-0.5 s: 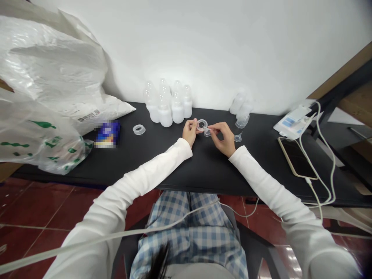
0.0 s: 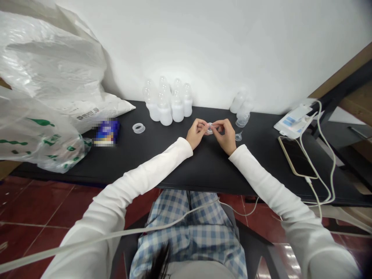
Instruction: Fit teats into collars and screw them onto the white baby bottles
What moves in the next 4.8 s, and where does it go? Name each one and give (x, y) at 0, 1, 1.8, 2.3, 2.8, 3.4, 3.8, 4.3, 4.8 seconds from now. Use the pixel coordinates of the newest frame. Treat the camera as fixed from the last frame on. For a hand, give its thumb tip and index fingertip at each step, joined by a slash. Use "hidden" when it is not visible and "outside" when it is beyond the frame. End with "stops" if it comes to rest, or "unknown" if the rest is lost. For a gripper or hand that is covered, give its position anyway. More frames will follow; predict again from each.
left hand: (211, 124)/(206, 125) (210, 129)/(206, 129) (210, 133)/(206, 128) (209, 132)/(207, 128) (208, 131)/(203, 127) (208, 133)/(203, 128) (210, 132)/(204, 129) (213, 128)/(204, 128) (209, 131)/(208, 125)

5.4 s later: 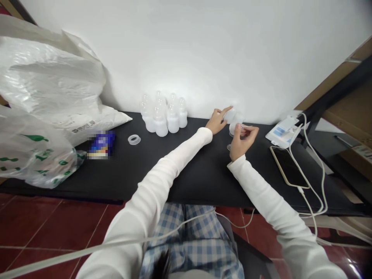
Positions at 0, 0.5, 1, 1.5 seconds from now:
translucent screw collar: (244, 131) (243, 132) (216, 133) (214, 130)
clear silicone teat: (244, 133) (243, 135) (220, 134) (217, 133)
white baby bottle body: (230, 115) (226, 118) (197, 126) (203, 127)
left hand: (225, 121)/(231, 109) (229, 119)/(228, 116) (205, 131)/(196, 116) (201, 137)/(199, 127)
right hand: (239, 124)/(241, 128) (240, 125)/(241, 126) (218, 130)/(220, 130) (215, 132)/(215, 130)

